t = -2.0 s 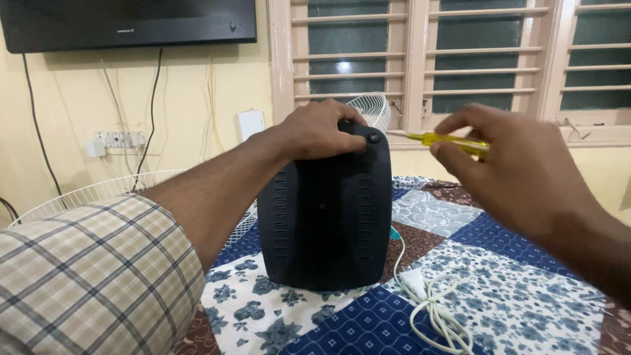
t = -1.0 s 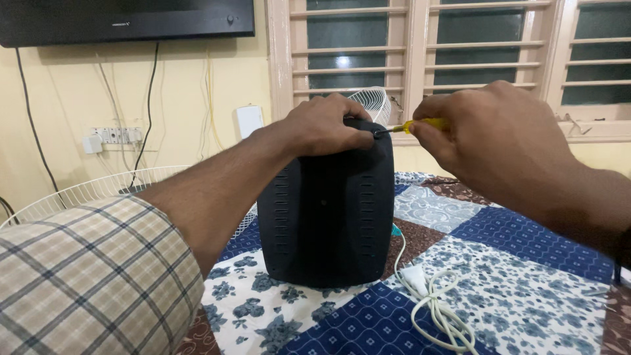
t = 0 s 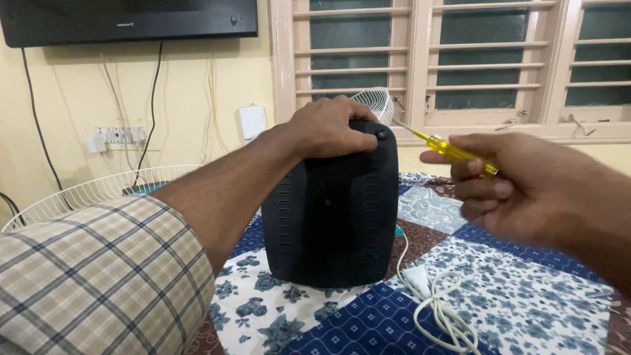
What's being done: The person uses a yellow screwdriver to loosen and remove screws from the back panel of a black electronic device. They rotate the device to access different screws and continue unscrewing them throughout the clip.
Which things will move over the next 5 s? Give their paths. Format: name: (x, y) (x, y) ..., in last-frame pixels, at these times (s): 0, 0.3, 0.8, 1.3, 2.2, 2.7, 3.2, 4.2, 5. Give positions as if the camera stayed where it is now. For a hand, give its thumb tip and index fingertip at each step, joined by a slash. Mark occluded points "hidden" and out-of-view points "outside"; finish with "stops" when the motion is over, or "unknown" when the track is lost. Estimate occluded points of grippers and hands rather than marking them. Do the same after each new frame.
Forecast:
yellow screwdriver: (444, 147) (444, 119) (430, 133) (431, 137) (430, 134) (422, 135) (425, 142) (442, 140) (429, 142)
left hand: (366, 150)/(369, 126) (365, 149)/(368, 127) (353, 139)/(354, 105) (351, 143)/(350, 113) (351, 134)/(345, 119) (344, 136)/(344, 121) (342, 138)/(340, 121) (372, 159)/(371, 117) (377, 163)/(370, 131)
right hand: (469, 138)/(443, 160) (459, 135)/(459, 121) (441, 143)/(441, 131) (449, 149)/(445, 138) (437, 147)/(433, 129) (416, 138)/(430, 133) (452, 134)/(430, 156) (447, 153)/(447, 138) (427, 150)/(420, 135)

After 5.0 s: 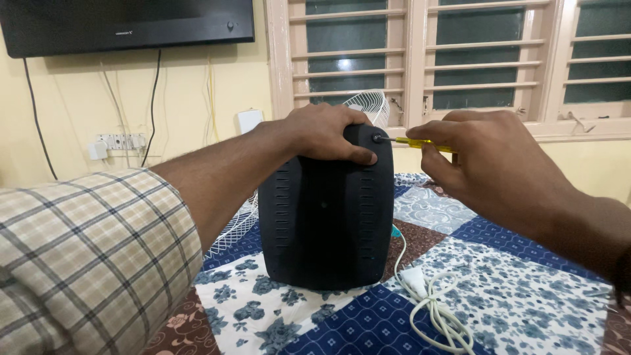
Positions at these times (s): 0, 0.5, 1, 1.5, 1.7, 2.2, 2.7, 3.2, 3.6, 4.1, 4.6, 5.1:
yellow screwdriver: (422, 144) (421, 142) (415, 136) (403, 153) (414, 156) (415, 150) (411, 143) (404, 151) (406, 151) (424, 133) (424, 142) (420, 144)
left hand: (373, 165)/(366, 134) (373, 166)/(365, 135) (372, 164)/(362, 133) (372, 166)/(362, 131) (372, 163)/(362, 132) (374, 153)/(357, 129) (376, 155)/(371, 124) (372, 146)/(381, 128) (375, 146)/(380, 128) (370, 149)/(382, 129) (367, 156)/(381, 130) (365, 157)/(381, 130)
right hand: (420, 152)/(413, 137) (423, 147)/(414, 135) (417, 150)/(417, 148) (416, 144)/(407, 168) (418, 138)/(411, 168) (410, 154)/(410, 140) (407, 144)/(402, 144) (423, 147)/(400, 164) (428, 151)/(427, 150) (416, 147)/(414, 128) (419, 152)/(416, 137) (414, 156)/(412, 142)

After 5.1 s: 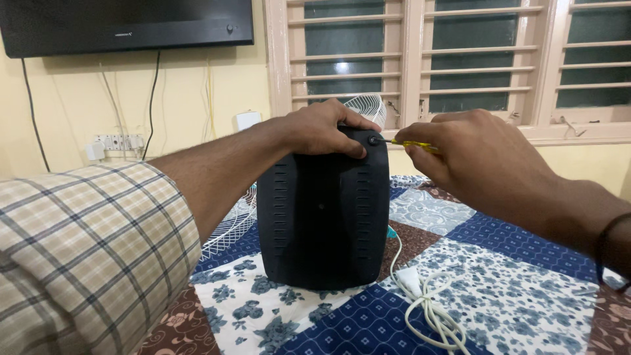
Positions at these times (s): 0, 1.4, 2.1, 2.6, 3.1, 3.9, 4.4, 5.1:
yellow screwdriver: (414, 145) (406, 160) (433, 134) (420, 142) (416, 144) (393, 148) (392, 154) (410, 150)
right hand: (408, 157)/(406, 143) (424, 156)/(403, 162) (431, 145)/(427, 125) (417, 153)/(411, 142) (406, 145)/(402, 140) (399, 141)/(397, 145) (413, 159)/(422, 160) (415, 147)/(412, 154)

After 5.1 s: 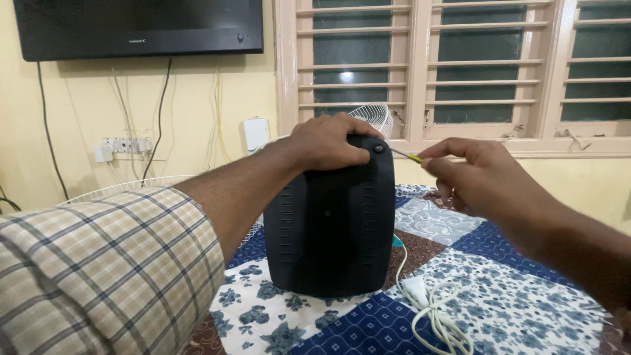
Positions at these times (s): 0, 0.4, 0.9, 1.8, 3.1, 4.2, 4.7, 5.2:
yellow screwdriver: (419, 161) (423, 155) (419, 156) (406, 164) (430, 156) (422, 162) (415, 145) (404, 157)
left hand: (361, 162)/(378, 141) (366, 164)/(376, 142) (364, 166)/(376, 140) (365, 165)/(377, 142) (347, 141)/(352, 115) (379, 157)/(376, 140) (375, 164)/(373, 143) (376, 162)/(375, 141)
right hand: (424, 159)/(420, 165) (419, 163)/(415, 154) (409, 164)/(405, 152) (418, 157)/(402, 168) (427, 165)/(429, 150) (420, 170)/(422, 163) (417, 151)/(418, 144) (415, 152)/(419, 161)

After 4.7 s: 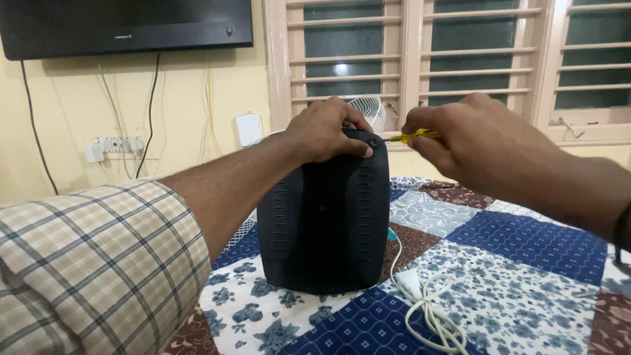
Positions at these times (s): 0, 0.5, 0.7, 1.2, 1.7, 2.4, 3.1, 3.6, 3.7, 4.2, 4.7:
yellow screwdriver: (411, 137) (400, 149) (402, 154) (423, 127) (418, 146) (412, 138) (400, 148) (416, 165) (436, 163) (434, 151) (416, 162)
left hand: (371, 158)/(369, 136) (372, 156)/(371, 134) (372, 152)/(371, 132) (363, 151)/(370, 131) (370, 160)/(368, 137) (371, 161)/(368, 139) (368, 159)/(366, 139) (373, 171)/(361, 111) (370, 177)/(353, 114) (366, 166)/(360, 103) (373, 159)/(366, 132)
right hand: (413, 143)/(413, 136) (411, 145)/(415, 153) (411, 149)/(403, 162) (448, 128)/(438, 142) (415, 153)/(405, 137) (416, 147)/(413, 135) (403, 145)/(393, 160) (436, 158)/(409, 169) (457, 156)/(432, 174) (428, 157)/(431, 143) (436, 149)/(416, 170)

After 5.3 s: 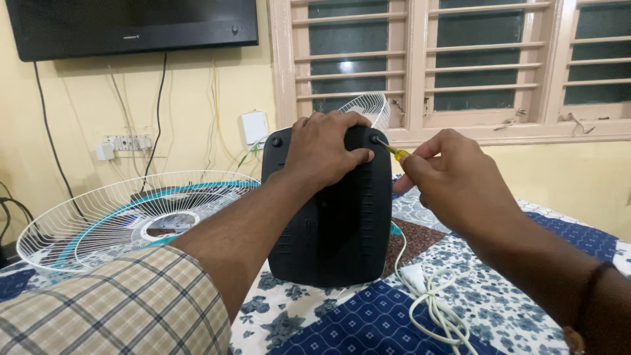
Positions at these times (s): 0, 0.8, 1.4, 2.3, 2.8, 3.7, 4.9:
yellow screwdriver: (401, 156) (405, 140) (395, 148) (462, 122) (431, 141) (406, 151) (404, 146)
left hand: (373, 159)/(365, 129) (377, 164)/(362, 135) (377, 165)/(364, 134) (365, 174)/(353, 114) (361, 137)/(333, 77) (368, 156)/(333, 123) (370, 158)/(329, 120)
right hand: (403, 156)/(416, 165) (409, 146)/(413, 135) (399, 142)/(399, 167) (466, 135)/(468, 142) (445, 146)/(431, 136) (405, 157)/(407, 146) (406, 149)/(400, 148)

